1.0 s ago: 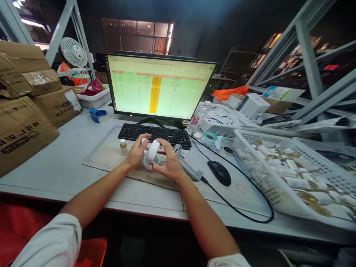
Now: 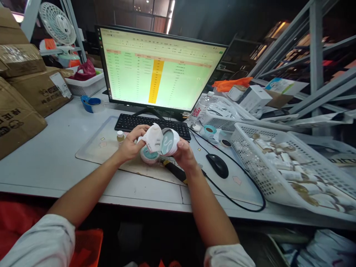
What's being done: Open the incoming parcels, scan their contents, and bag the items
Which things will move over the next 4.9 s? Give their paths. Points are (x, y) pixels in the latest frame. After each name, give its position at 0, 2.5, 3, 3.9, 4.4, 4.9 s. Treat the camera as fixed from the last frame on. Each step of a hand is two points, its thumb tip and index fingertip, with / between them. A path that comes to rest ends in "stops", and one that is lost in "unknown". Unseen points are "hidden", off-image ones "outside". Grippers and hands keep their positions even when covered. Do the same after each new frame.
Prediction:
round white jar with printed lid: (166, 141) (173, 213) (165, 183) (156, 152) stops
left hand: (149, 138)/(147, 142) (177, 205)/(188, 197) (170, 154)/(166, 148) (157, 161)/(159, 145) stops

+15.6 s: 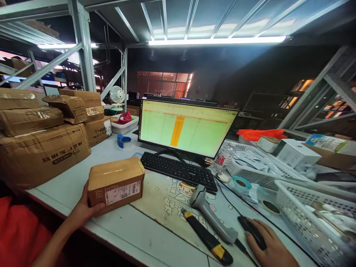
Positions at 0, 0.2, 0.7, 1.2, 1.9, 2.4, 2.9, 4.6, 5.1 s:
small cardboard parcel with white label: (116, 185) (116, 185) (104, 177) (89, 176) (107, 168) (102, 166) (97, 165) stops
left hand: (104, 199)/(93, 180) (104, 198)/(94, 179) (100, 193)/(80, 175) (107, 196)/(101, 184) (116, 173)/(108, 165) unknown
right hand: (246, 230)/(245, 218) (247, 230)/(246, 219) (250, 229)/(252, 221) (251, 231)/(253, 219) (254, 233)/(251, 221) (254, 233)/(252, 221) (252, 232)/(253, 223) (247, 231)/(245, 220) (247, 231)/(245, 220)

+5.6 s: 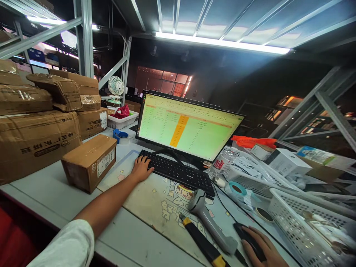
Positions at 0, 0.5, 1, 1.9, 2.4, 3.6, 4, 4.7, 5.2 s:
right hand: (244, 239)/(241, 228) (247, 240)/(244, 227) (250, 242)/(248, 229) (249, 243)/(244, 231) (250, 243)/(245, 231) (250, 244)/(246, 232) (250, 244)/(245, 231) (250, 239)/(247, 229) (250, 240)/(246, 229)

